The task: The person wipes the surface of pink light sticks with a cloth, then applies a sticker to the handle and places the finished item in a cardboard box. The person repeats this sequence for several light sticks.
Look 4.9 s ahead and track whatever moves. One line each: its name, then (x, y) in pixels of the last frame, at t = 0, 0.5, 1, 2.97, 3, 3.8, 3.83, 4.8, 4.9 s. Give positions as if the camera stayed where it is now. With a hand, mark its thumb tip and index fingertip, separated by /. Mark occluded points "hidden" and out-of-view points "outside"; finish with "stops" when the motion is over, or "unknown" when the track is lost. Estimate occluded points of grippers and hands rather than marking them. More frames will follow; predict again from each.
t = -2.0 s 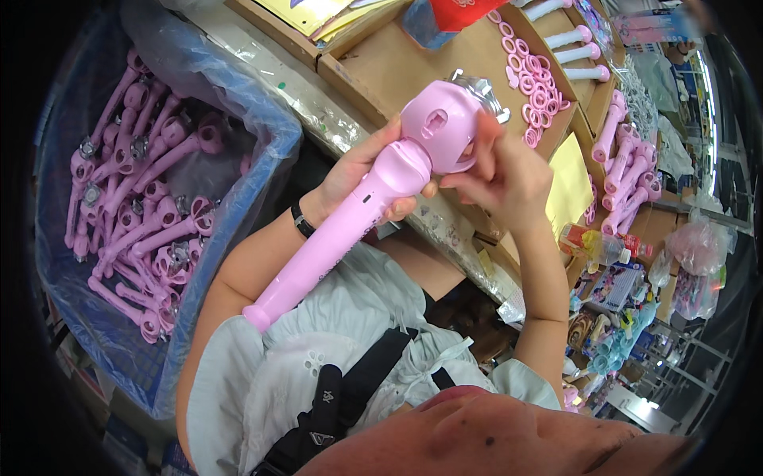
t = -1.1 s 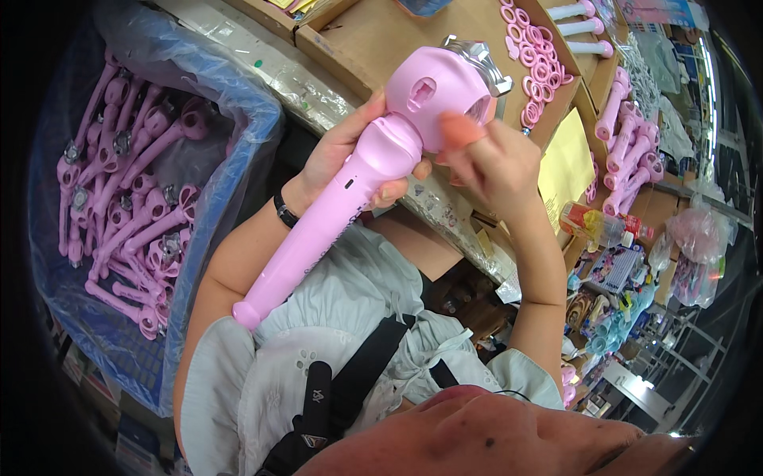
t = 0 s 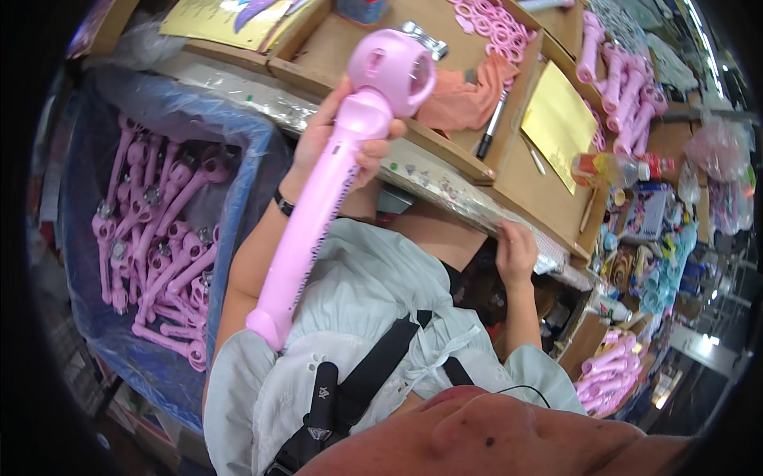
pink light stick with silver crown: (336, 167) (360, 178) (362, 179) (364, 183) (363, 183) (365, 185) (364, 185) stops
thin metal blade: hidden (435, 98) (436, 102) (429, 103) (424, 101) (465, 73) (451, 88) (435, 103) (463, 72)
left hand: (345, 78)/(403, 100) (370, 84)/(424, 111) stops
right hand: (504, 228)/(502, 220) (458, 104)/(468, 95) (470, 94)/(474, 86) (455, 88)/(461, 81) (455, 89)/(459, 83) (458, 96)/(464, 91) (454, 101)/(459, 96) (460, 91)/(464, 84) (466, 81)/(473, 75)

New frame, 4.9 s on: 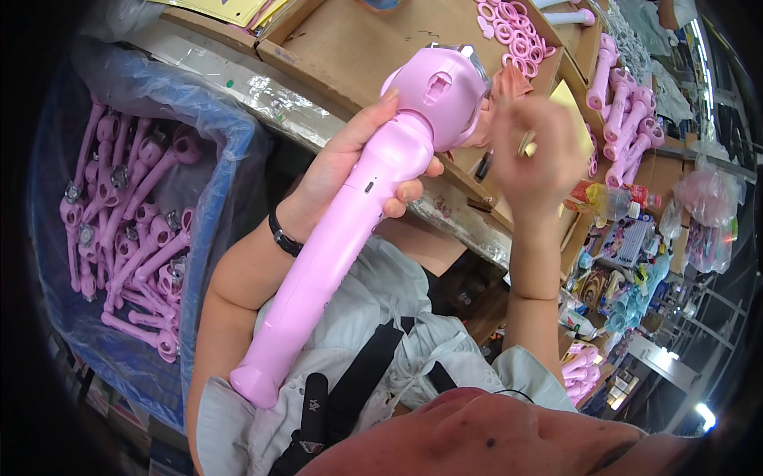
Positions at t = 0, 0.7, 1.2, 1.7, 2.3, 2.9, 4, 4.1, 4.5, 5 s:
pink light stick with silver crown: (358, 206) (347, 195) (336, 191) (358, 214) (345, 193) (378, 111) (311, 141) (302, 142) (300, 149) (297, 149)
thin metal blade: (491, 95) (559, 142) (452, 207) hidden hidden hidden (458, 201) stops
white-capped bottle of yellow drink: (606, 200) (606, 200) (606, 200) (606, 200) (606, 200) (606, 200) (599, 199) (604, 190) (573, 130) (575, 125)
left hand: (384, 93)/(435, 130) (378, 91)/(430, 130) (372, 91)/(426, 134) (412, 120)/(442, 155) (385, 82)/(444, 138) outside (269, 81)/(318, 74) (262, 84)/(310, 75) (264, 95)/(303, 86) (261, 99)/(302, 91)
right hand: (496, 110)/(509, 109) (546, 153)/(552, 153) (455, 217)/(462, 215) (452, 164)/(471, 132) (524, 170)/(538, 156) (349, 276)/(372, 205) (596, 182)/(617, 200) (589, 174)/(612, 182) (545, 128)/(584, 121) (535, 176)/(551, 161)

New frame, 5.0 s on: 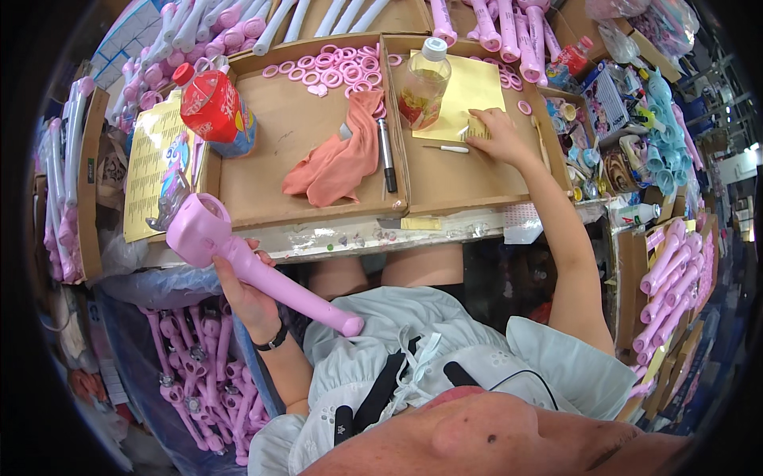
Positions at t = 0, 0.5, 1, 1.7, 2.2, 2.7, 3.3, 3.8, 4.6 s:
pink light stick with silver crown: (253, 270) (251, 273) (254, 274) (255, 275) (255, 266) (267, 246) (291, 277) stops
small clear text sticker: hidden hidden (467, 127) (487, 121) (510, 83) (397, 209) (369, 222) (350, 238) (345, 239)
left hand: (212, 260)/(235, 239) (204, 267)/(225, 241) (208, 269)/(228, 243) (211, 272)/(232, 242) (192, 314)/(186, 259) (219, 283)/(215, 248) (292, 313)/(248, 271) (299, 313)/(245, 269) (294, 314)/(243, 266)
right hand: (470, 139)/(472, 115) (473, 125)/(468, 115) (471, 128)/(469, 120) (516, 102)/(497, 128) (514, 91)/(517, 82) (426, 191)/(429, 183) (398, 209)/(400, 207) (378, 234)/(381, 228) (373, 241)/(376, 232)

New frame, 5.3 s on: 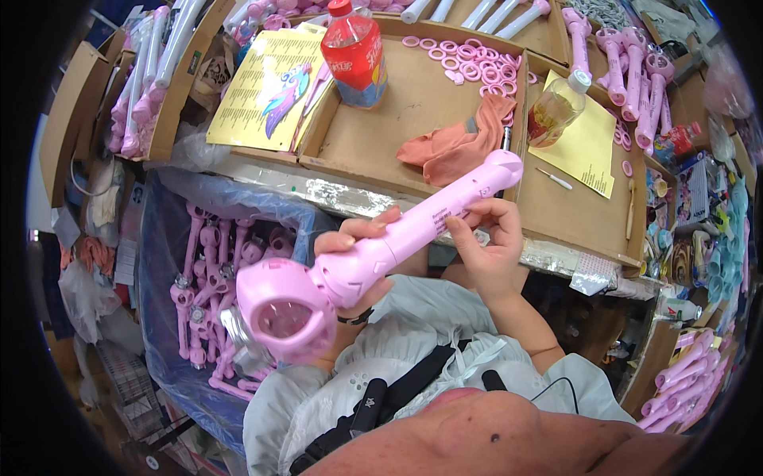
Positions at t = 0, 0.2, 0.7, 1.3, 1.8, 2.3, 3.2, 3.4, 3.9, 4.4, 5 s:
pink light stick with silver crown: (387, 250) (376, 251) (321, 126) (359, 137) (386, 154) (384, 184) (390, 190) (390, 190) (380, 199) (617, 39) hidden
small clear text sticker: (442, 218) (434, 224) (392, 170) (412, 203) (428, 227) (423, 239) (429, 247) (428, 246) (424, 256) hidden hidden
left hand: (391, 288)/(345, 238) (376, 291)/(324, 231) (340, 177)/(348, 131) (349, 177)/(421, 167) (419, 200)/(419, 172) (399, 190)/(392, 160) (413, 196)/(383, 158) (411, 197)/(383, 159) (310, 188)/(372, 139) (390, 223)/(397, 212) (250, 299)/(261, 296)
right hand: (452, 223)/(473, 209) (479, 197)/(504, 178) (412, 216)/(425, 183) (408, 262)/(413, 234) (415, 277)/(424, 244) (422, 277)/(436, 252) (426, 283)/(438, 258) (426, 283)/(438, 258) (428, 292)/(436, 263) (609, 84)/(607, 84) (620, 68)/(623, 71)

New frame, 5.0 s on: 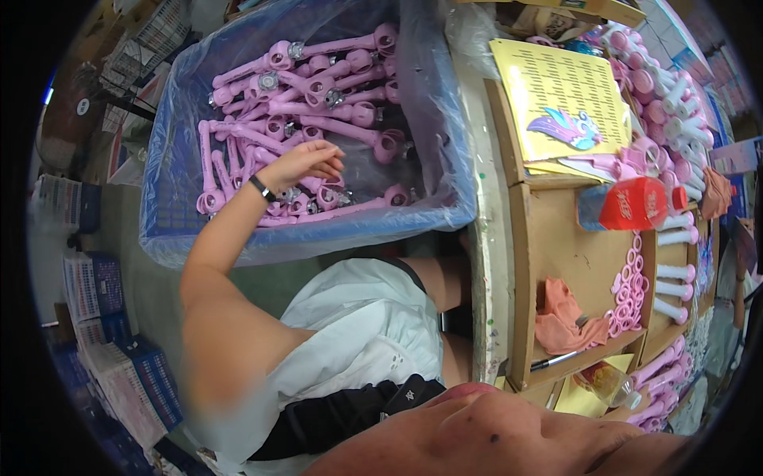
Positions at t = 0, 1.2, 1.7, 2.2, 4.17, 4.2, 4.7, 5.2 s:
pink light stick with silver crown: hidden (280, 148) (272, 71) (565, 337) (565, 338) (566, 328) (451, 262) (454, 245)
orange cloth: (565, 324) (562, 312) (570, 308) (594, 337) (521, 327) (500, 317) (432, 306) (442, 344)
left hand: (326, 150)/(334, 160) (255, 164)/(258, 150) (246, 148)/(245, 126) (491, 346)/(512, 322) (472, 280)/(490, 298) (469, 290)/(490, 301) (415, 256)/(494, 229) (409, 179)/(488, 173)
right hand: (644, 398)/(641, 401) (566, 332)/(572, 330) (593, 337)/(603, 329) (594, 363)/(612, 370) (516, 349)/(540, 339) (499, 342)/(531, 329) (430, 322)/(470, 304) (429, 349)/(472, 327)

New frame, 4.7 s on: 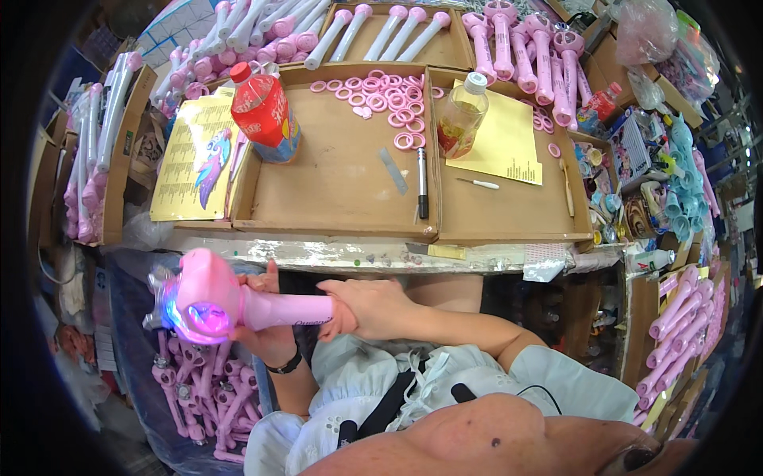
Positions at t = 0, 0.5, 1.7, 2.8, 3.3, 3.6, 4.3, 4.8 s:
pink light stick with silver crown: (265, 309) (250, 306) (250, 293) (249, 310) (219, 334) (318, 293) (342, 294) (344, 288)
orange cloth: (339, 317) (384, 309) (378, 313) (369, 324) (385, 293) (355, 239) (384, 237) (387, 238)
left hand: (229, 346)/(238, 273) (189, 334)/(201, 271) (233, 301)/(225, 257) (196, 352)/(202, 258) (180, 373)/(188, 268) (329, 286)/(307, 247) (372, 308)/(340, 256) (374, 303)/(335, 255)
right hand: (345, 324)/(329, 286) (374, 328)/(359, 284) (374, 333)/(358, 298) (371, 344)/(352, 304) (375, 295)/(367, 280) (330, 288)/(339, 238) (369, 236)/(344, 194) (364, 249)/(345, 214)

